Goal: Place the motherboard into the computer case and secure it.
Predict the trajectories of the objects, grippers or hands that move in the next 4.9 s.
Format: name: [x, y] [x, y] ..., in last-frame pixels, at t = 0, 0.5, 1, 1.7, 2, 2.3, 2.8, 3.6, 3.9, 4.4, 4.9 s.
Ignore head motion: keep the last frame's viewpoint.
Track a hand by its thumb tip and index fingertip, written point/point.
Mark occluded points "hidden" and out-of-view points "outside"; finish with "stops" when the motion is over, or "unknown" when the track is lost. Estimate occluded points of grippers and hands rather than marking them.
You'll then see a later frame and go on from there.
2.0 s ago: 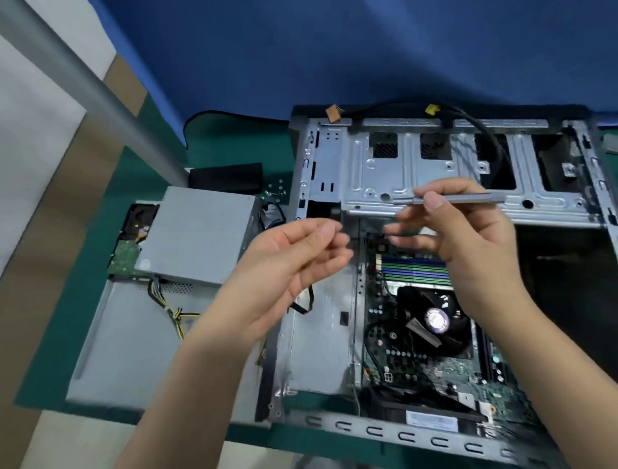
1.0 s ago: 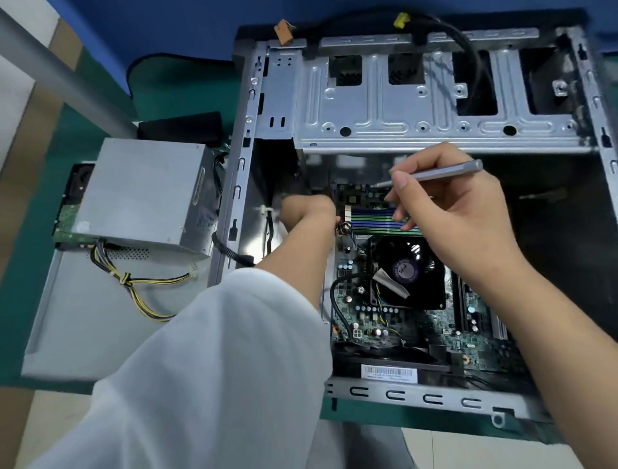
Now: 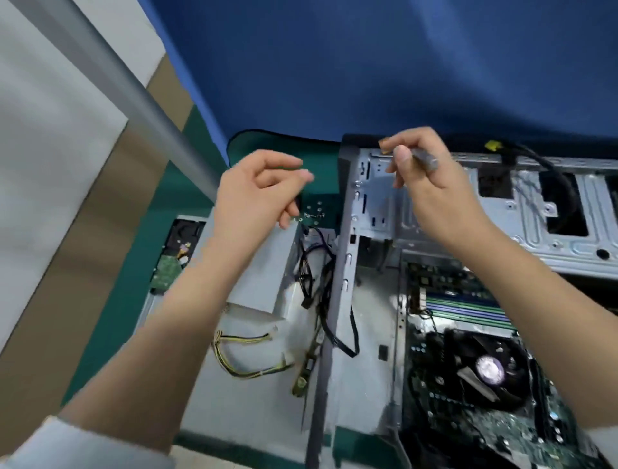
slim silver screwdriver: [415, 155] [390, 162] [395, 162] [393, 165] [454, 211] [584, 295] outside [597, 365] [617, 354] [486, 292] [436, 302]
small silver screw: hidden hidden hidden hidden hidden [442, 278] [504, 332] [496, 329] [519, 324] [441, 296] hidden
left hand: [309, 177]/[300, 171] [310, 203]/[313, 200] [306, 203]/[311, 201] [307, 202]/[308, 204] [341, 194]/[344, 185] [433, 280]/[454, 272] [495, 329]/[527, 333] [491, 324]/[514, 323] [432, 302]/[444, 308] [433, 332]/[433, 309] [395, 347]/[405, 345]
right hand: [396, 148]/[383, 150] [375, 162]/[362, 160] [377, 161]/[364, 160] [373, 163]/[359, 160] [436, 200]/[421, 190] [582, 294]/[562, 278] outside/[600, 363] [583, 359]/[575, 354] [614, 348]/[603, 340] [473, 286]/[483, 289] [427, 305]/[427, 300]

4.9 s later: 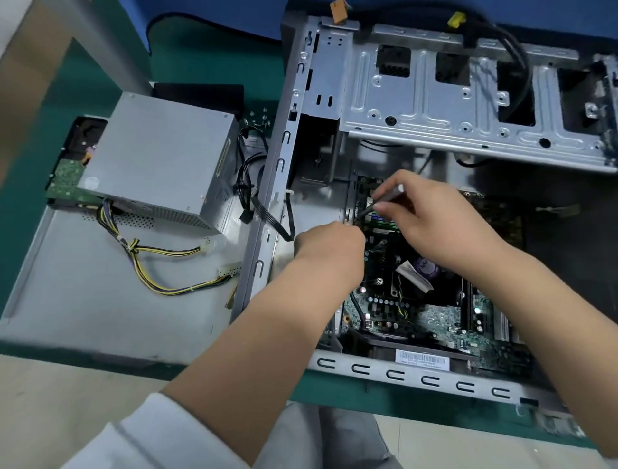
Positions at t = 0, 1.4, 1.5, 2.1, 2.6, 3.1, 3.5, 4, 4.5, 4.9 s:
slim silver screwdriver: [382, 200] [374, 205] [366, 209] stops
left hand: [338, 253]/[348, 249] [335, 254]/[346, 258] [336, 255]/[344, 257] [333, 254]/[343, 258] [335, 254]/[344, 259] [336, 256]/[342, 257] stops
right hand: [373, 204]/[373, 199] [363, 210]/[370, 201] [377, 211]/[364, 205] [356, 204]/[379, 199] [373, 198]/[374, 188] [380, 203]/[362, 192] [379, 194]/[372, 188] [362, 193]/[388, 195] [368, 200]/[388, 196] [364, 199]/[377, 194]

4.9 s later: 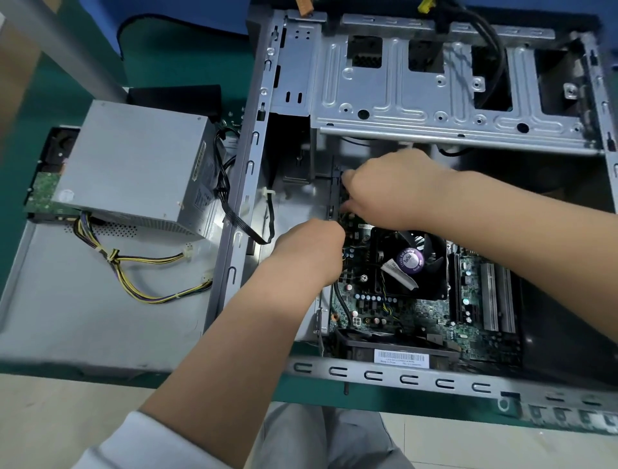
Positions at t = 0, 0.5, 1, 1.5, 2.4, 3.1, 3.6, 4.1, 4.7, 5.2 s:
slim silver screwdriver: [344, 208] [346, 207] [345, 208] [343, 208] [385, 164] [285, 13] [287, 34] [287, 38] [373, 80] [537, 161]
left hand: [321, 254]/[322, 257] [318, 252]/[323, 257] [319, 254]/[323, 258] [319, 254]/[323, 257] [338, 185]/[353, 174] [165, 91]/[180, 90] [208, 124]/[207, 122] [207, 108]/[203, 112] [250, 79]/[251, 75] [428, 154]/[431, 152]
right hand: [345, 196]/[358, 190] [354, 195]/[356, 183] [354, 193]/[353, 184] [357, 192]/[356, 184] [370, 153]/[377, 167] outside/[253, 13] [257, 7]/[263, 29] [256, 8]/[260, 33] [340, 65]/[351, 62] [532, 154]/[511, 145]

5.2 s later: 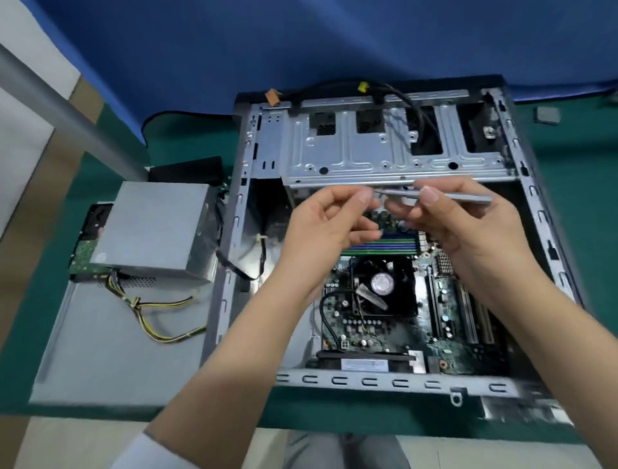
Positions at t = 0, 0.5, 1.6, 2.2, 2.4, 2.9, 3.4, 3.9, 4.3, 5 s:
slim silver screwdriver: [435, 195] [485, 198] [458, 201] [465, 227] [452, 240] [443, 244] [441, 245] [440, 247] [441, 248] [432, 247]
small silver screw: [376, 191] [420, 198] [406, 203] [417, 245] [420, 257] [421, 257] [418, 257] [418, 258] hidden hidden
left hand: [366, 197]/[369, 195] [412, 202]/[416, 197] [394, 204]/[404, 199] [389, 256]/[383, 249] [385, 258]/[385, 251] stops
right hand: [426, 192]/[418, 185] [473, 195]/[465, 194] [458, 192]/[454, 199] [458, 224]/[459, 227] [450, 232]/[453, 236] [445, 242]/[443, 241] [441, 241]/[441, 240] [436, 241]/[438, 240] [455, 252]/[451, 243] [447, 239]/[437, 232]

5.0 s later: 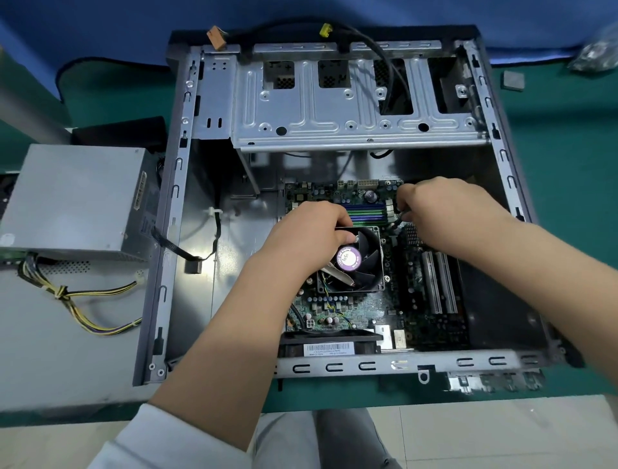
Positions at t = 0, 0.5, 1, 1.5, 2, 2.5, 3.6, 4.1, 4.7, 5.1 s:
right hand: [415, 209]/[405, 202] [425, 211]/[393, 203] [401, 209]/[407, 203] [403, 210]/[418, 209] [418, 204]/[401, 204] [405, 203]/[403, 193] [425, 210]/[410, 208] [404, 201]/[415, 200] [406, 199]/[403, 186] [395, 206]/[419, 205]

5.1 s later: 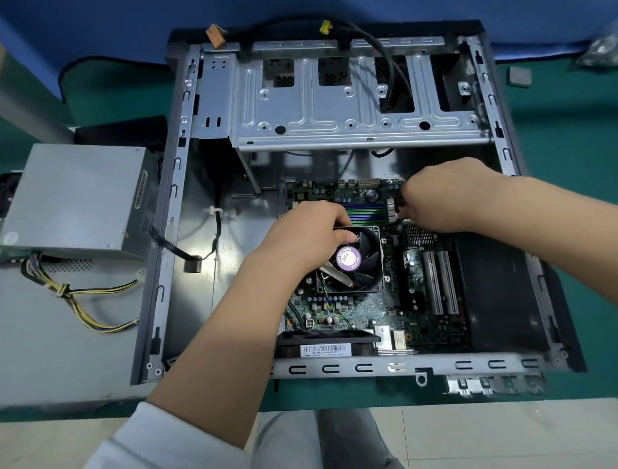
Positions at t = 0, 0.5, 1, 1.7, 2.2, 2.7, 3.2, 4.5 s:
slim silver screwdriver: [401, 220] [401, 221] [399, 221] [400, 220] [415, 194] [307, 86] [214, 69] [220, 56]
left hand: [354, 232]/[352, 226] [356, 232]/[351, 227] [355, 232]/[351, 229] [356, 232]/[351, 227] [373, 218]/[369, 191] [253, 129]/[277, 115] [124, 130]/[136, 126] [162, 118]/[161, 116]
right hand: [396, 205]/[420, 205] [398, 205]/[424, 207] [397, 205]/[409, 205] [401, 207]/[418, 208] [398, 183]/[414, 189] [247, 82]/[258, 110] [182, 41]/[192, 64] [182, 25]/[184, 50]

